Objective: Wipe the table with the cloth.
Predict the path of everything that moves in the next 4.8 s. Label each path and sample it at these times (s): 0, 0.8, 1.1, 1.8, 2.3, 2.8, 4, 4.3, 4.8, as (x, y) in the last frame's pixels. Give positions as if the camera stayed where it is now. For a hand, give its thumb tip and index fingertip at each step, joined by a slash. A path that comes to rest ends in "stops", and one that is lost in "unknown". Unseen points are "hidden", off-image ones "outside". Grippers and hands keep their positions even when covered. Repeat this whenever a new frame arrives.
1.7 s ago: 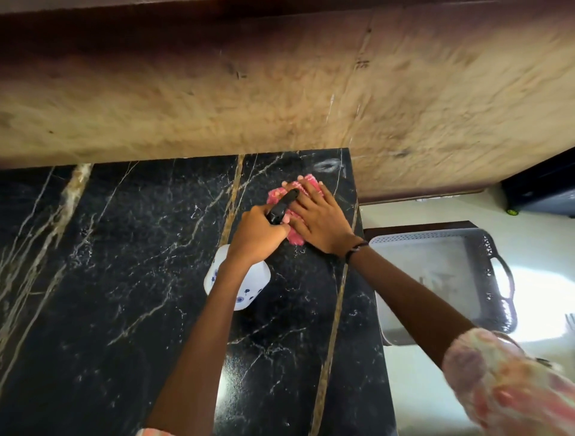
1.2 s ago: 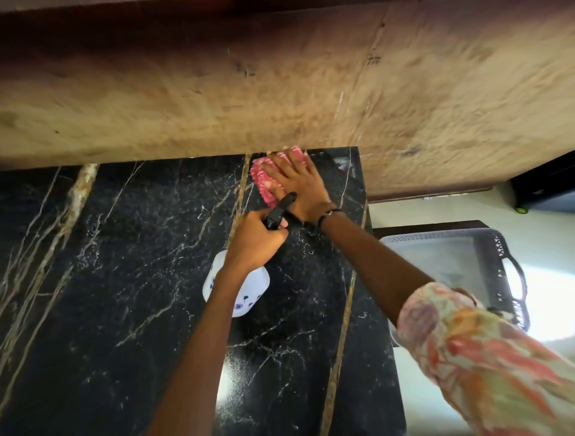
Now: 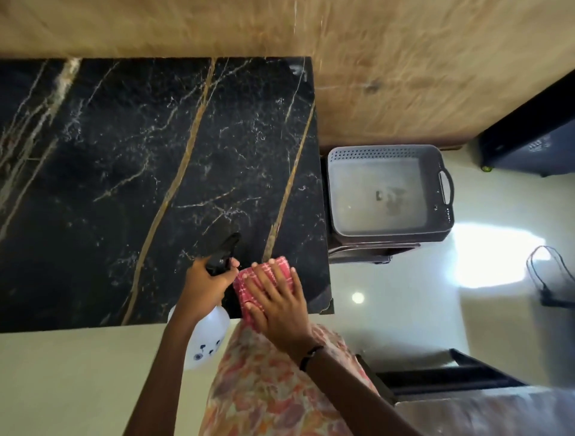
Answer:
white spray bottle with black trigger: (207, 310) (187, 334) (185, 332) (208, 287) (229, 213) (219, 161) (205, 133) (205, 134) (195, 138)
pink checked cloth: (263, 288) (316, 295) (325, 284) (306, 208) (301, 163) (295, 90) (298, 66) (275, 71) (261, 104)
left hand: (235, 266)/(237, 268) (233, 292)/(239, 292) (230, 292)/(236, 293) (247, 249)/(253, 247) (260, 173)/(264, 174) (248, 129)/(253, 124) (231, 109)/(236, 100) (234, 109)/(238, 101) (219, 104)/(221, 99)
right hand: (252, 300)/(251, 276) (309, 299)/(335, 291) (335, 284)/(344, 282) (293, 209)/(303, 187) (287, 173)/(297, 151) (281, 96)/(289, 78) (294, 42)/(308, 49) (256, 47)/(272, 41) (251, 88)/(255, 74)

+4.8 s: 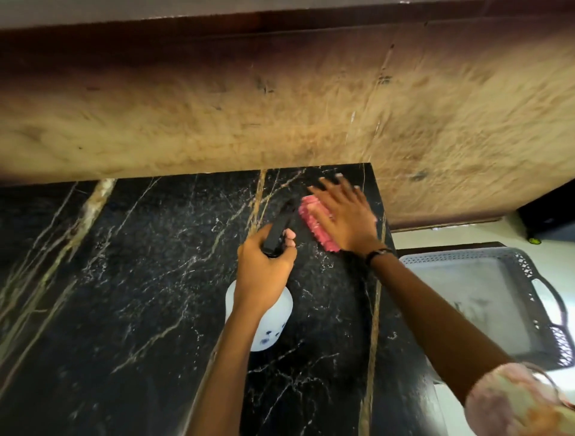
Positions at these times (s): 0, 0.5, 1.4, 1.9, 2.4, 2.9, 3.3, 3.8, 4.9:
white spray bottle with black trigger: (263, 293) (165, 335) outside outside outside outside outside outside outside
pink checked cloth: (323, 221) (312, 238) outside outside outside outside outside outside outside
left hand: (290, 243)/(297, 241) (192, 273)/(195, 265) outside outside outside outside outside outside outside
right hand: (315, 207)/(313, 187) (294, 244)/(304, 228) outside outside outside outside outside outside outside

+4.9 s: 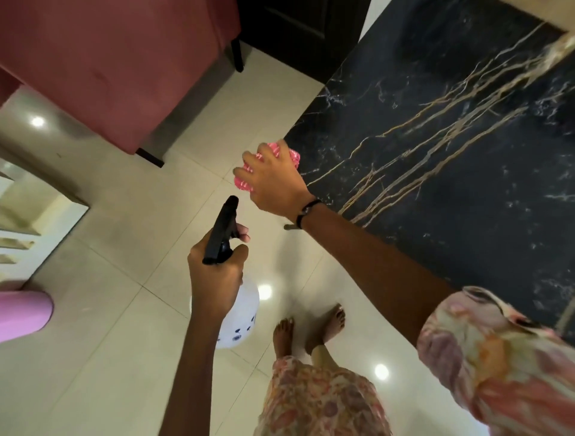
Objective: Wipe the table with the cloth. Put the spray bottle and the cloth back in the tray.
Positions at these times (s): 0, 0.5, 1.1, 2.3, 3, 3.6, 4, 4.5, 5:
white spray bottle with black trigger: (226, 288) (219, 317) (373, 372) (514, 376) (367, 156) (425, 145) (391, 158) (378, 162) (538, 150)
pink checked cloth: (266, 168) (380, 241) (487, 314) outside (365, 206) (466, 240) (417, 210) stops
left hand: (238, 247)/(250, 219) (245, 276)/(253, 253) (394, 330)/(418, 325) (532, 316)/(545, 302) (390, 125)/(397, 112) (435, 129)/(459, 103) (402, 133)/(396, 138) (422, 157)/(365, 146) (521, 165)/(484, 126)
right hand: (258, 191)/(245, 172) (387, 265)/(355, 242) (505, 338)/(472, 321) outside (349, 232)/(343, 198) (447, 232)/(471, 221) (392, 213)/(423, 182) (369, 170)/(375, 142) (520, 156)/(523, 132)

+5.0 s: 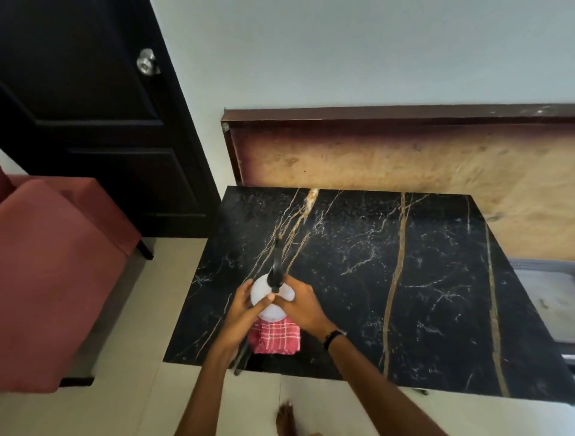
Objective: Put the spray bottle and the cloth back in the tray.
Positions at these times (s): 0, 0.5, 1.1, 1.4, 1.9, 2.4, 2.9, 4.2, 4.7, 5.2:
white spray bottle with black trigger: (272, 289) (434, 291) (553, 286) outside (545, 289) (544, 291) stops
pink checked cloth: (275, 333) (275, 333) (275, 333) (275, 333) (275, 333) (275, 333) (275, 333) (278, 328) (340, 296) (493, 281)
left hand: (272, 297)/(259, 280) (435, 291)/(430, 299) (552, 287)/(544, 294) (568, 281)/(561, 284) (552, 287)/(553, 283) (556, 283)/(542, 280) (493, 276)/(492, 273) (268, 326)/(255, 323) (329, 298)/(323, 296) (472, 280)/(467, 280)
right hand: (270, 293)/(271, 279) (443, 293)/(437, 276) (561, 278)/(563, 272) outside (545, 289)/(549, 285) (570, 304)/(563, 286) (553, 273)/(541, 256) (287, 323)/(289, 319) (348, 297)/(347, 286) (502, 284)/(500, 274)

